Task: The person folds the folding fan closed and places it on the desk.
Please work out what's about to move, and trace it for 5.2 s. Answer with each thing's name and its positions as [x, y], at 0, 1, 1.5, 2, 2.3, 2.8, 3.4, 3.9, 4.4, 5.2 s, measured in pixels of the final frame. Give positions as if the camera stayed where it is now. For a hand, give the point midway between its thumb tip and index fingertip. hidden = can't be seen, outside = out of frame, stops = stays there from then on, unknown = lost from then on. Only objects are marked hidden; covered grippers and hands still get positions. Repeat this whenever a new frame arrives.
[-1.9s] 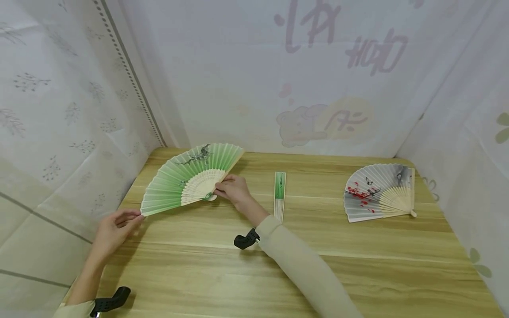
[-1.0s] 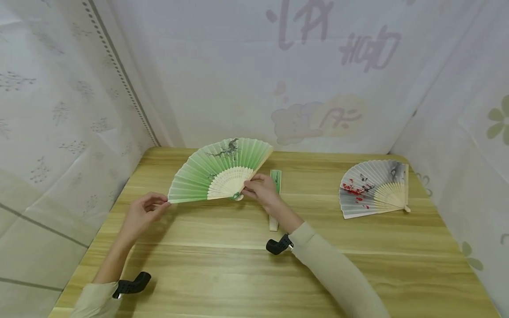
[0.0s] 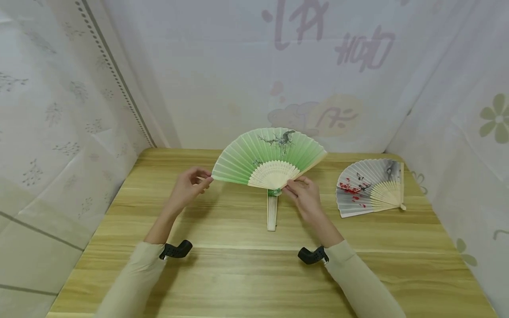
left hand: [204, 178] [209, 169] [207, 169] [210, 164] [210, 165] [212, 161] [215, 157] [216, 156] stops

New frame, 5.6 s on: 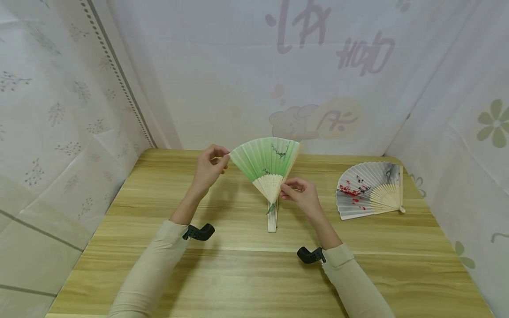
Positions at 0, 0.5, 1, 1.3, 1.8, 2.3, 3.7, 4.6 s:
green folding fan with tassel: [267, 169] [268, 170] [267, 170] [265, 174] [262, 175] [262, 172] [265, 177] [266, 183]
left hand: [222, 155] [225, 155] [226, 153] [228, 154] [228, 150] [224, 148] [236, 152] [240, 156]
right hand: [276, 187] [275, 188] [274, 187] [272, 188] [268, 190] [266, 191] [268, 194] [266, 197]

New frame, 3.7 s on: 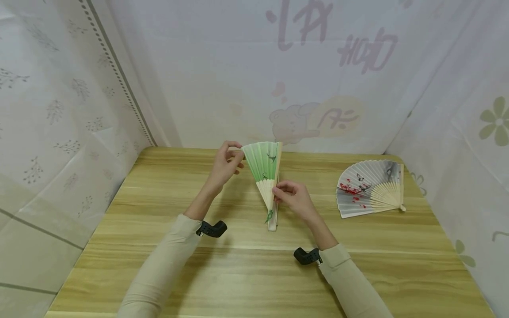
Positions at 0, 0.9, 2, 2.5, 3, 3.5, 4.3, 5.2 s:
green folding fan with tassel: [265, 176] [266, 181] [267, 183] [266, 183] [265, 184] stops
left hand: [236, 150] [240, 154] [246, 155] [248, 155] [248, 156] stops
right hand: [268, 192] [266, 195] [265, 196] [265, 198] [264, 198] [263, 198] [260, 199] [259, 200]

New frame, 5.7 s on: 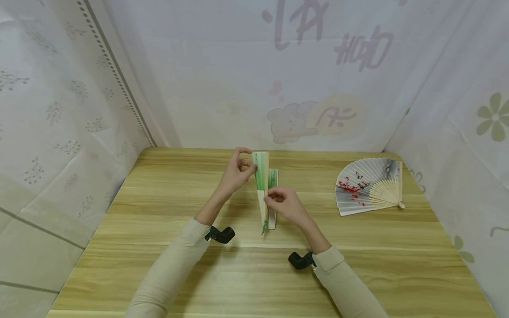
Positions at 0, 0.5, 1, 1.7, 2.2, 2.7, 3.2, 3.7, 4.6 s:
green folding fan with tassel: [262, 187] [261, 187] [261, 187] [262, 188] [262, 188] [259, 189] [258, 191] [255, 191] [252, 194]
left hand: [247, 159] [246, 160] [246, 159] [247, 159] [249, 160] [247, 162] [245, 164] [245, 165] [242, 193]
right hand: [258, 200] [258, 199] [257, 198] [259, 197] [258, 199] [256, 198] [252, 199] [248, 198] [247, 199]

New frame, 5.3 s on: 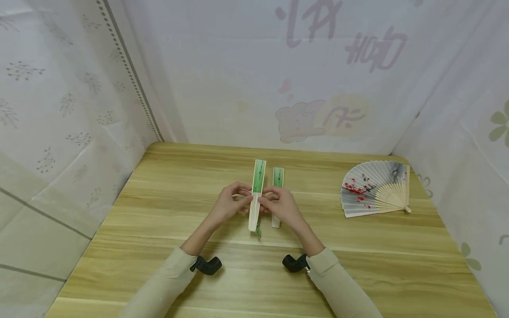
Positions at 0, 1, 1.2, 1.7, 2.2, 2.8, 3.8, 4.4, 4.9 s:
green folding fan with tassel: [257, 194] [243, 196] [241, 197] [238, 197] stops
left hand: [245, 195] [231, 197] [229, 198] [226, 199] [226, 200] [225, 202] [234, 196] [244, 192] [249, 191]
right hand: [253, 197] [238, 199] [236, 201] [233, 201] [232, 203] [232, 203] [250, 197] [266, 195] [277, 194]

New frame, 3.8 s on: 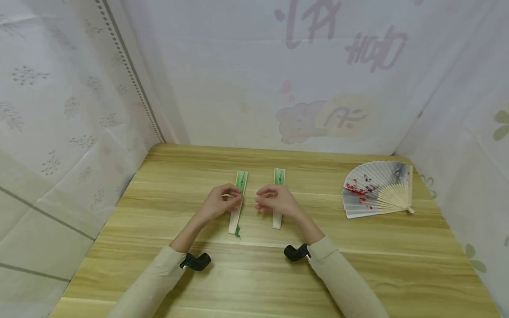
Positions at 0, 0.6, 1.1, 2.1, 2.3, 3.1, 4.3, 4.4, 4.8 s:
left hand: [235, 197] [245, 193] [250, 191] [272, 191] [279, 193] [301, 200] [337, 213] [338, 213] [343, 215]
right hand: [250, 198] [266, 196] [278, 195] [310, 192] [321, 190] [337, 197] [378, 190] [381, 190] [389, 189]

